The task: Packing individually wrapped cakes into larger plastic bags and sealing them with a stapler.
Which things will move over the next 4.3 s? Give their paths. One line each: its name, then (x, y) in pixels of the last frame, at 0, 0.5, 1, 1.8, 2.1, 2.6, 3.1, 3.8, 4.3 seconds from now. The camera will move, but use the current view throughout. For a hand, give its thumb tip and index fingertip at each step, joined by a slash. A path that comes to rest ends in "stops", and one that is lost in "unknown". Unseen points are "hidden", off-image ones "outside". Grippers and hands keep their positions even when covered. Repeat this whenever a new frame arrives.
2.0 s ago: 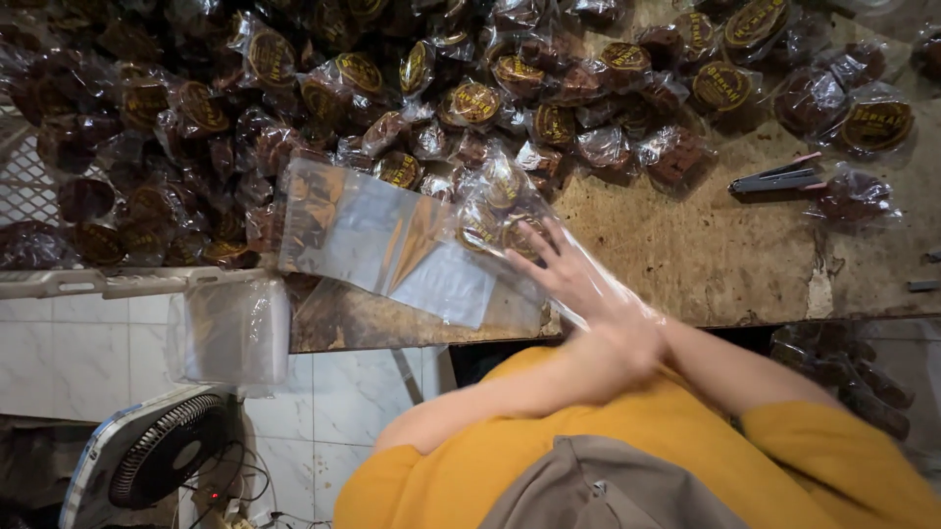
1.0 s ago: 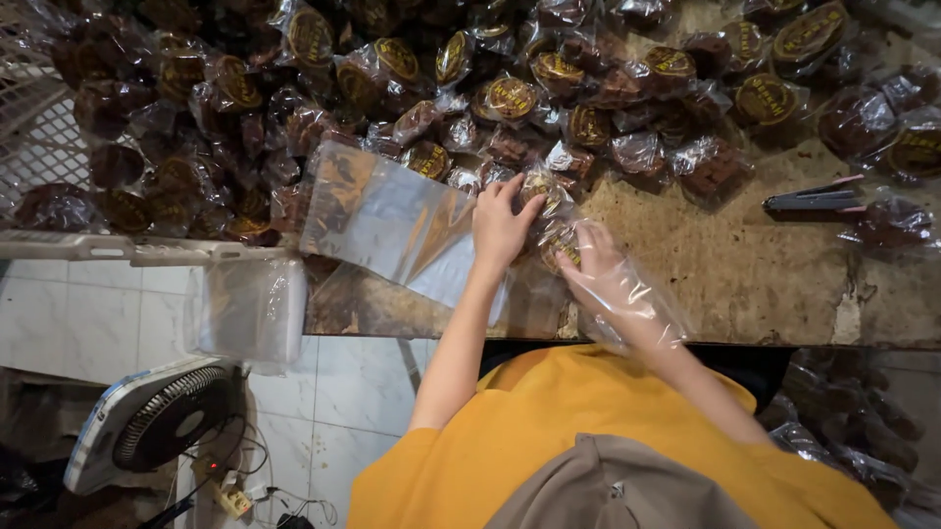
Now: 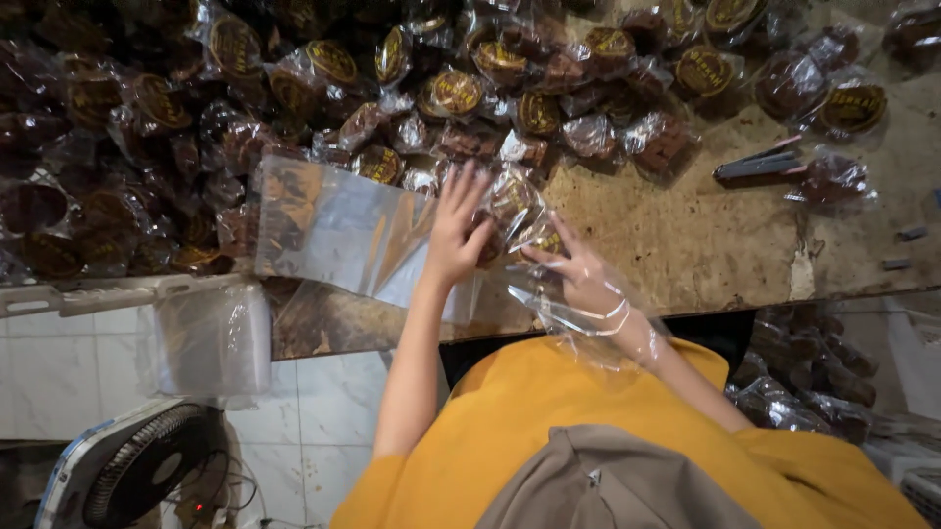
clear plastic bag of cakes: (559, 264) (553, 259) (571, 255) (544, 235) (526, 226) (536, 223) (516, 232) (521, 228) (532, 241)
wrapped brown cake: (541, 240) (537, 257) (540, 238) (523, 230) (516, 227) stops
wrapped brown cake: (704, 73) (704, 73) (704, 73) (704, 73) (707, 62) (666, 114) (661, 196) (631, 295) (571, 244)
left hand: (497, 222)/(497, 181) (499, 266)/(507, 196) (536, 238)/(551, 208) (526, 237)/(525, 182) (648, 327)/(674, 272) (628, 281)/(634, 280) (613, 290)/(625, 282) (610, 297)/(624, 257) (647, 342)/(652, 304)
right hand: (549, 267)/(523, 253) (545, 276)/(530, 243) (569, 277)/(576, 261) (651, 277)/(635, 264) (683, 86)/(736, 40) (634, 113)/(682, 117) (639, 218)/(654, 180) (633, 266)/(613, 269) (571, 245)/(581, 218)

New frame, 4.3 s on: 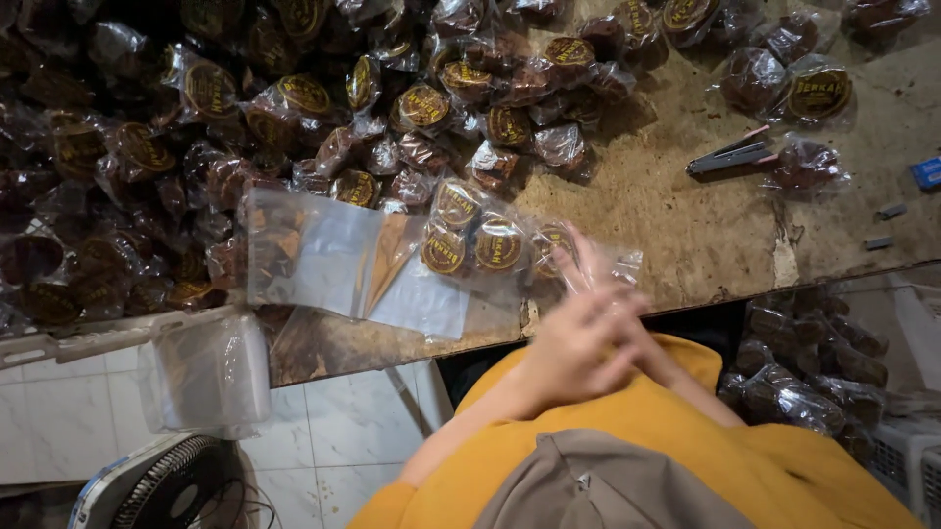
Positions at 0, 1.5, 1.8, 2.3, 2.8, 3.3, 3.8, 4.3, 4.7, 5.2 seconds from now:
clear plastic bag of cakes: (515, 250) (503, 235) (510, 238) (511, 240) (510, 241) (502, 246) (510, 258) (516, 260) (509, 260) (500, 253)
wrapped brown cake: (551, 250) (527, 230) stops
wrapped brown cake: (559, 147) (564, 122) (557, 134) (564, 173) (684, 215) (603, 267) (572, 282) (566, 295) (553, 302) (542, 294)
left hand: (633, 341)/(633, 303) (620, 289)/(616, 285) (628, 281)/(610, 293) (602, 281)/(599, 286) (584, 280)/(593, 234) (619, 292)/(633, 261) (608, 345)/(597, 349) (527, 308)/(518, 265) (475, 287)/(459, 252) (595, 332)/(567, 343)
right hand: (555, 250)/(564, 222) (568, 148)/(559, 125) (559, 147)/(563, 116) (561, 199)/(572, 140) (678, 232)/(673, 191) (601, 268)/(592, 235) (584, 291)/(598, 262) (578, 305)/(593, 280) (561, 308)/(569, 270) (542, 290)/(561, 276)

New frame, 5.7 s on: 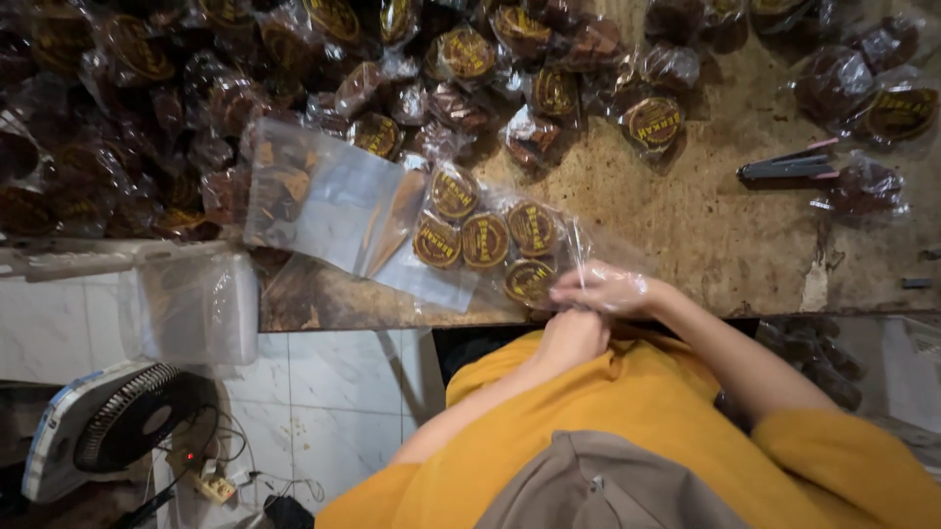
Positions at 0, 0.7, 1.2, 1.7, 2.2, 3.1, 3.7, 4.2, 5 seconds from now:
clear plastic bag of cakes: (515, 242) (526, 248) (526, 239) (518, 233) (498, 221) (631, 227) (627, 186) (647, 202) (657, 213)
left hand: (610, 327)/(601, 330) (567, 311)/(529, 238) (583, 319)/(551, 239) (587, 295)/(556, 229) (502, 280)/(516, 257) (617, 268)/(604, 191) (631, 163)/(612, 95) (653, 242)/(651, 203) (649, 190)/(672, 175)
right hand: (555, 294)/(563, 306) (549, 308)/(561, 294) (525, 315)/(536, 297) (554, 251)/(564, 245) (616, 315)/(589, 253) (717, 220)/(711, 199) (648, 170)/(651, 181) (670, 224)/(670, 208) (680, 209)/(672, 194)

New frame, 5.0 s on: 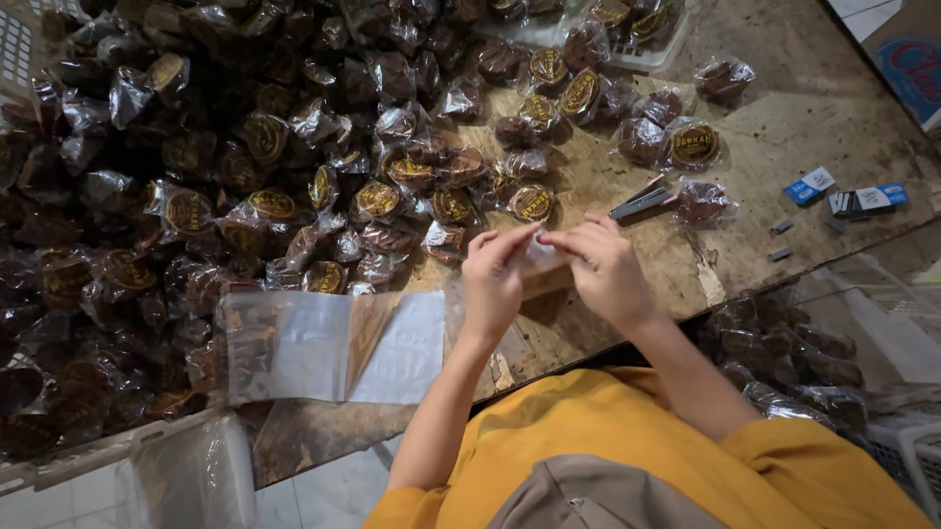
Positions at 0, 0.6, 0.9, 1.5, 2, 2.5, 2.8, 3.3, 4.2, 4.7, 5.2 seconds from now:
clear plastic bag of cakes: (541, 262) (561, 276) (555, 275) (554, 285) (557, 283) (540, 290) (533, 303) (525, 294) (509, 283) (738, 340) hidden
clear plastic bag: hidden hidden hidden hidden hidden hidden hidden hidden (396, 338) (413, 346) (292, 216)
grey and pink stapler: (641, 203) (641, 203) (641, 203) (641, 203) (644, 212) (577, 282) (578, 274) (623, 244) (617, 212) stops
left hand: (527, 248)/(536, 232) (556, 292)/(558, 271) (551, 276)/(548, 272) (548, 292)/(540, 289) (545, 297)/(537, 303) (548, 308)/(544, 305) (529, 321)/(526, 319) (502, 352)/(465, 324) (430, 371)/(432, 339) (369, 351)/(366, 327) (279, 352)/(240, 278)
right hand: (560, 253)/(546, 245) (564, 282)/(568, 261) (566, 276)/(573, 259) (568, 276)/(563, 273) (668, 195)/(639, 186) (567, 275)/(564, 281) (584, 251)/(574, 269) (654, 229)/(622, 216) (502, 289)/(537, 234) (767, 324)/(745, 282) (842, 218)/(849, 217)

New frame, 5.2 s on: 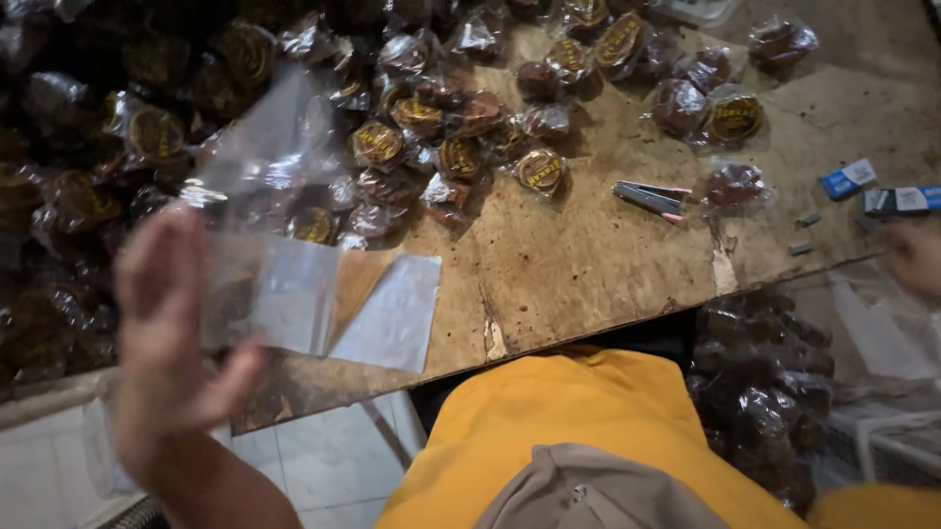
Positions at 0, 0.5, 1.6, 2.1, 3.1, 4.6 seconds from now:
clear plastic bag: (268, 154) (374, 234) (322, 211) (345, 242) (375, 242) (396, 240)
wrapped brown cake: (540, 170) (540, 170) (540, 170) (540, 170) (464, 223) (473, 260)
wrapped brown cake: (679, 107) (640, 86) hidden hidden hidden hidden
wrapped brown cake: (735, 187) (652, 140) hidden hidden hidden hidden
left hand: (248, 314)/(198, 230) (438, 293)/(440, 289) (236, 191)/(240, 180) (468, 311)/(447, 280) (455, 298)/(448, 307) (471, 282)/(478, 257)
right hand: (859, 214)/(866, 214) (655, 56)/(683, 35) (605, 89)/(607, 72) (611, 147)/(604, 135) (464, 252)/(456, 205) (480, 277)/(475, 240)

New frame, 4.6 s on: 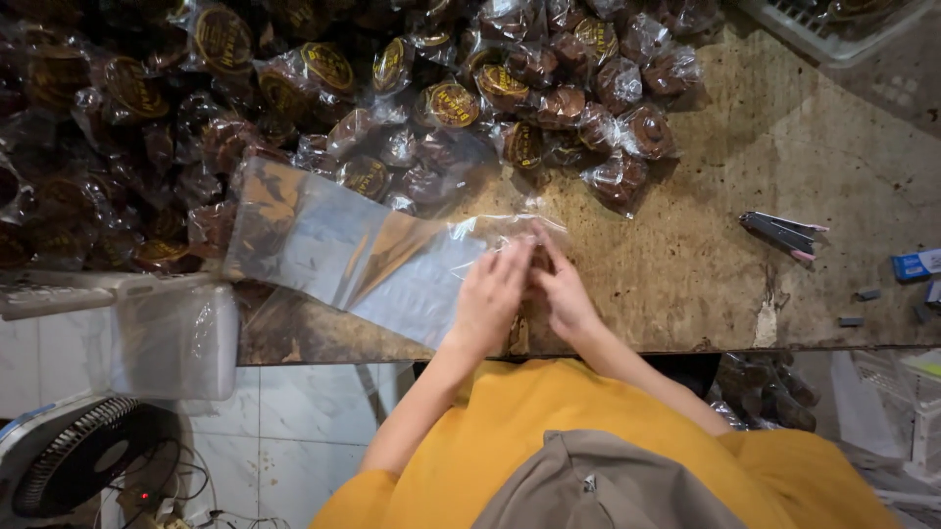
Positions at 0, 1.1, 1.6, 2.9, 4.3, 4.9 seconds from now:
clear plastic bag: (448, 213) (447, 187) (437, 198) (438, 204) (435, 213) (438, 199)
wrapped brown cake: (522, 253) (463, 246) (454, 235) (457, 241) hidden hidden
wrapped brown cake: (519, 144) (531, 155) (594, 189) (517, 230) (493, 237) hidden
left hand: (516, 275)/(531, 253) (517, 294)/(482, 237) (498, 261)/(475, 218) (537, 232)/(539, 200) (475, 238)/(471, 199) (497, 238)/(495, 201)
right hand: (524, 271)/(527, 232) (521, 178)/(520, 160) (589, 186)/(622, 180) (532, 235)/(543, 220) (501, 274)/(497, 266) (499, 244)/(503, 242)

